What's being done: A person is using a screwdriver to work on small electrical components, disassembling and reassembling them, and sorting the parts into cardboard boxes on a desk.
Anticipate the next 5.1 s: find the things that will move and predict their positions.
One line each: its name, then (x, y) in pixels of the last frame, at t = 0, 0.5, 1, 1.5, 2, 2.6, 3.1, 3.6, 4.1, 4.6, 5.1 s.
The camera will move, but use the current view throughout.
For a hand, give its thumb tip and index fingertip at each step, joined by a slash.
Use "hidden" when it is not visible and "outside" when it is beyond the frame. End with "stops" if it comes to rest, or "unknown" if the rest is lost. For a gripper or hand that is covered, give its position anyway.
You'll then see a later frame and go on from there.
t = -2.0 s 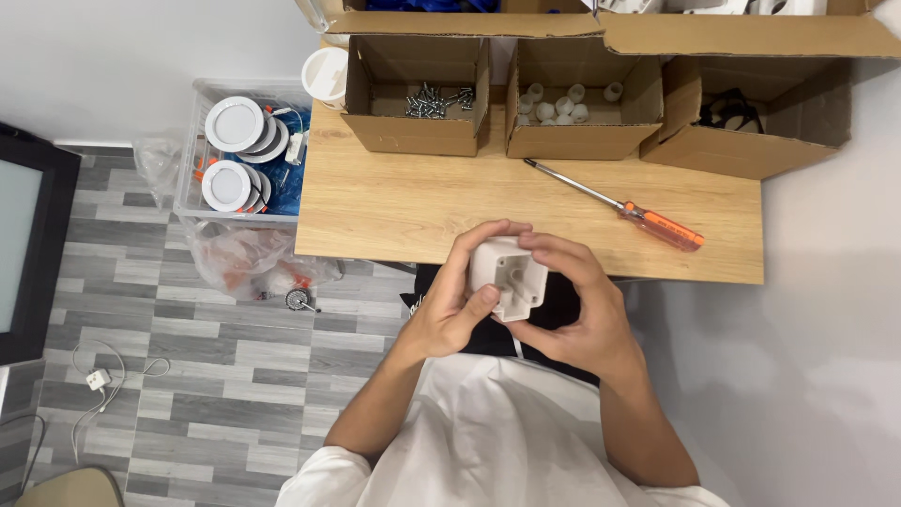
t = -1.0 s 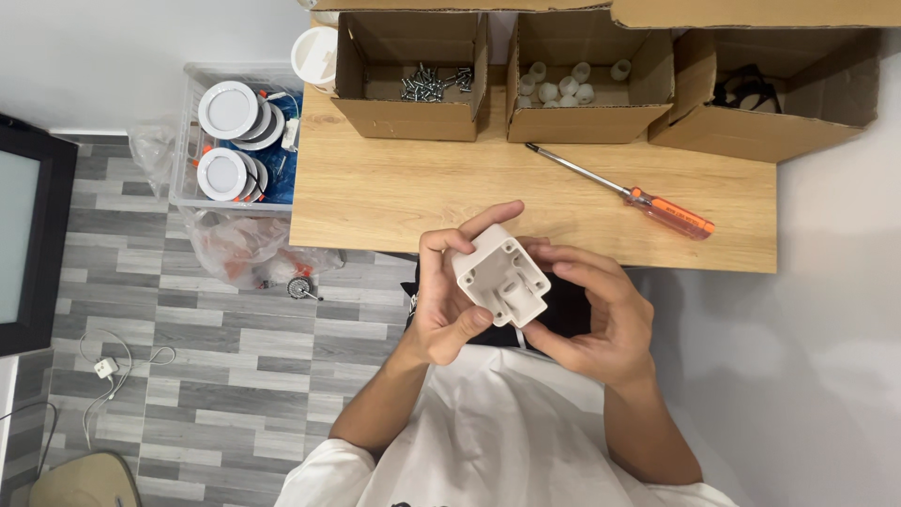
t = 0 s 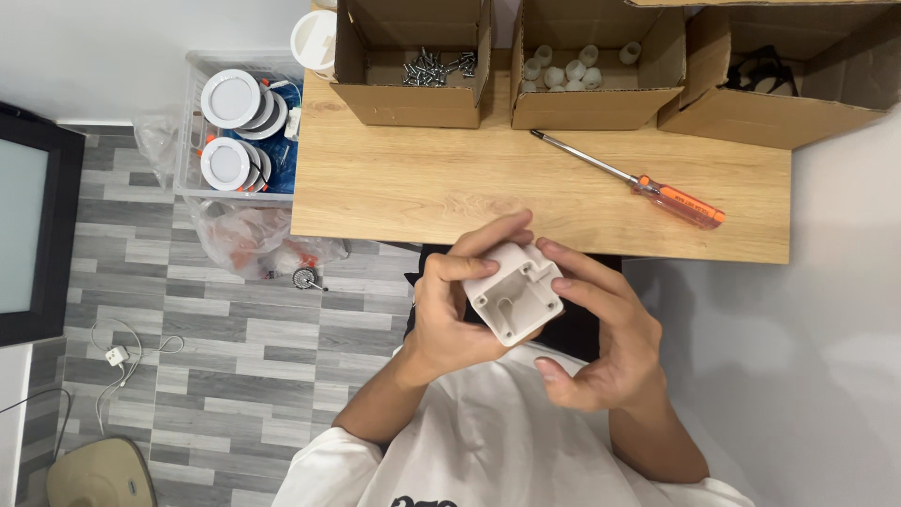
white plastic socket housing: (512, 292) (526, 290) (530, 296) (529, 295) (525, 296) (523, 301) (527, 310) (553, 308) stops
left hand: (564, 325)/(498, 280) (564, 307)/(516, 288) (540, 299)/(517, 293) (534, 297)/(515, 295) (530, 293)/(513, 295) (542, 302)/(509, 300) (568, 320)/(520, 279) (577, 331)/(546, 290) (575, 331)/(551, 294) stops
right hand: (531, 362)/(558, 289) (526, 330)/(546, 274) (502, 323)/(549, 279) (502, 322)/(544, 279) (500, 323)/(534, 282) (497, 333)/(534, 287) (558, 313)/(553, 265) (557, 312)/(541, 266) (556, 313)/(546, 277) stops

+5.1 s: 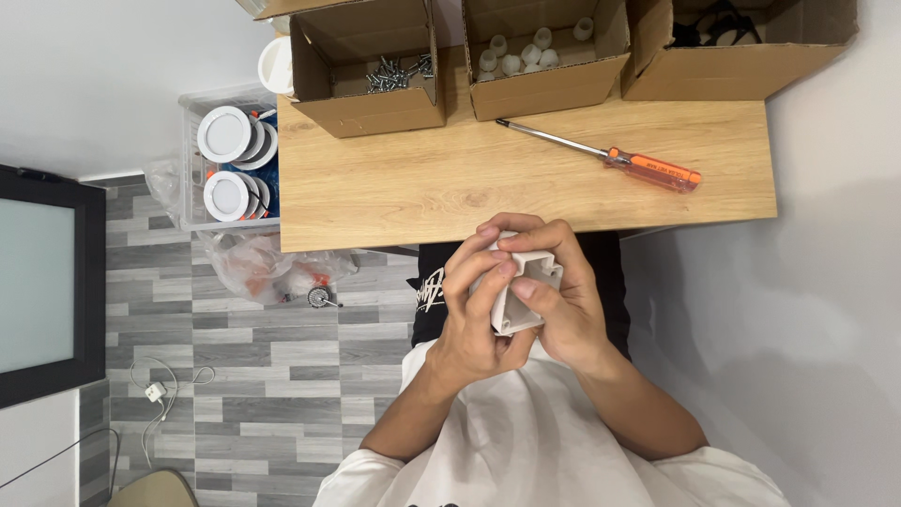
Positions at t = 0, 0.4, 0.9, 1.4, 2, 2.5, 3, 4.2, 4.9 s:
white plastic socket housing: (522, 286) (520, 285) (522, 286) (521, 285) (519, 285) (486, 280) (484, 271) (499, 269) (500, 260)
left hand: (545, 306)/(513, 269) (545, 306)/(513, 268) (546, 308)/(514, 270) (544, 307)/(512, 270) (544, 305)/(509, 270) (533, 303)/(464, 274) (529, 301)/(464, 254) (509, 290)/(504, 254) (506, 282)/(505, 248)
right hand: (522, 287)/(512, 256) (520, 287)/(511, 253) (524, 285)/(510, 255) (521, 288)/(509, 256) (517, 287)/(507, 254) (546, 306)/(491, 238) (518, 311)/(499, 229) (489, 310)/(491, 227) (490, 297)/(496, 216)

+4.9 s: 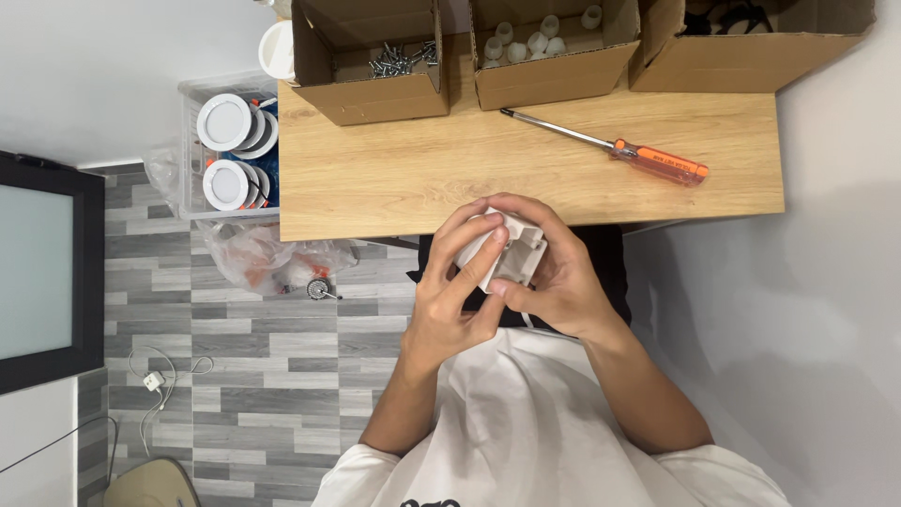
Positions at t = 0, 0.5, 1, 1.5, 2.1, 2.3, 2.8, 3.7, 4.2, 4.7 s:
left hand: (509, 274)/(509, 239) (521, 283)/(499, 233) (513, 312)/(469, 222) (493, 295)/(480, 221) (469, 297)/(477, 222) (491, 297)/(486, 242) (485, 302)/(479, 223) (499, 284)/(483, 216) (500, 281)/(466, 223) (495, 288)/(488, 218)
right hand: (493, 290)/(500, 208) (501, 286)/(501, 205) (525, 275)/(523, 208) (504, 309)/(524, 238) (513, 301)/(528, 225) (512, 315)/(526, 219) (514, 294)/(528, 223) (516, 291)/(523, 225) (531, 260)/(508, 218) (524, 291)/(510, 240)

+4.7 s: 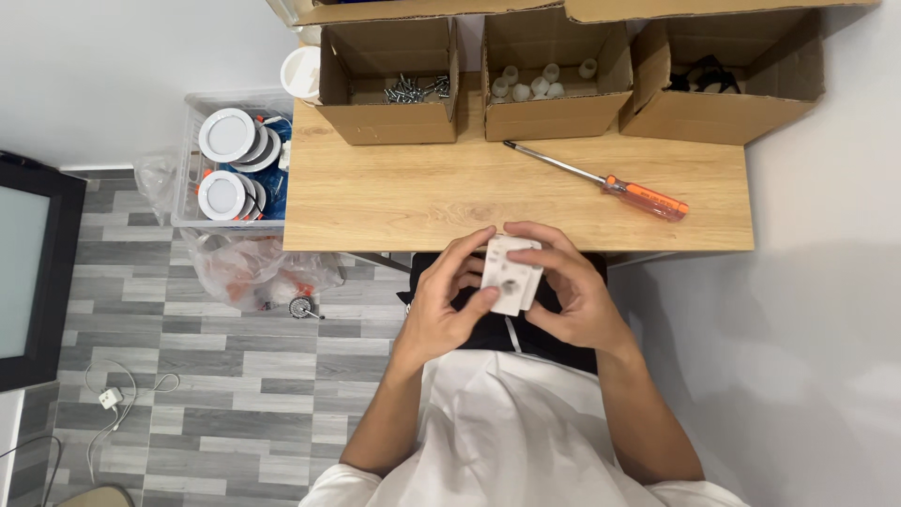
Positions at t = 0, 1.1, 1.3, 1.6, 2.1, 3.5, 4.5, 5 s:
white plastic socket housing: (511, 273) (512, 258) (507, 261) (516, 253) (534, 259) outside outside outside
left hand: (499, 299)/(494, 236) (499, 292)/(487, 236) (497, 293)/(485, 237) (510, 300)/(492, 240) (495, 289)/(486, 231) outside (464, 322)/(462, 287) (379, 225)/(379, 214)
right hand: (523, 307)/(514, 257) (527, 292)/(538, 227) (535, 287)/(534, 232) (547, 280)/(540, 218) (518, 310)/(530, 236) (562, 229)/(565, 227) (570, 229)/(571, 222) (639, 259)/(640, 263)

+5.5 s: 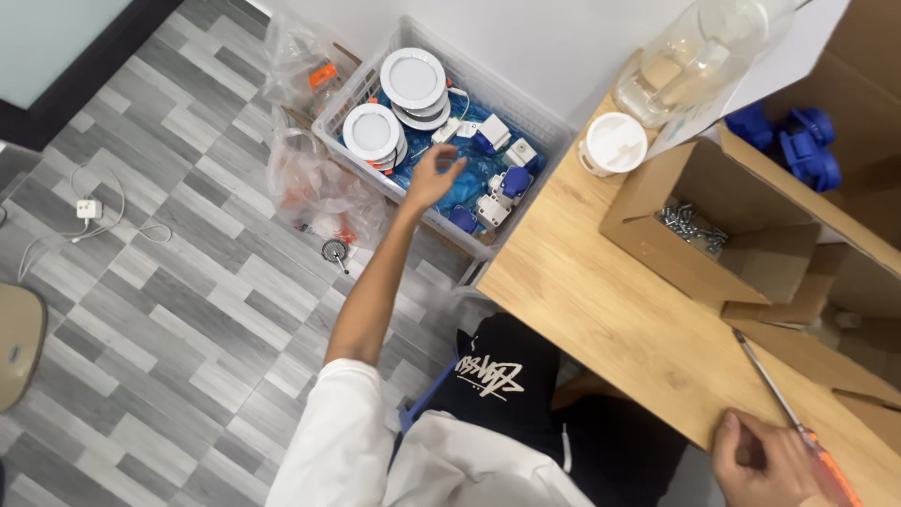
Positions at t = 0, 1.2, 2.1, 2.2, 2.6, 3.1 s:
assembled white socket with blue cap: (481, 214) (453, 185) (539, 281) (542, 278) (545, 279) (552, 276)
left hand: (471, 162)/(462, 153) (463, 192)/(459, 171) (554, 319)/(563, 276) (558, 320)/(569, 274) (559, 295)/(576, 280) (569, 305)/(563, 276)
right hand: (744, 417)/(735, 420) (730, 378)/(720, 392) (565, 324)/(579, 286) (555, 329)/(572, 267) (540, 312)/(555, 252) (545, 313)/(557, 255)

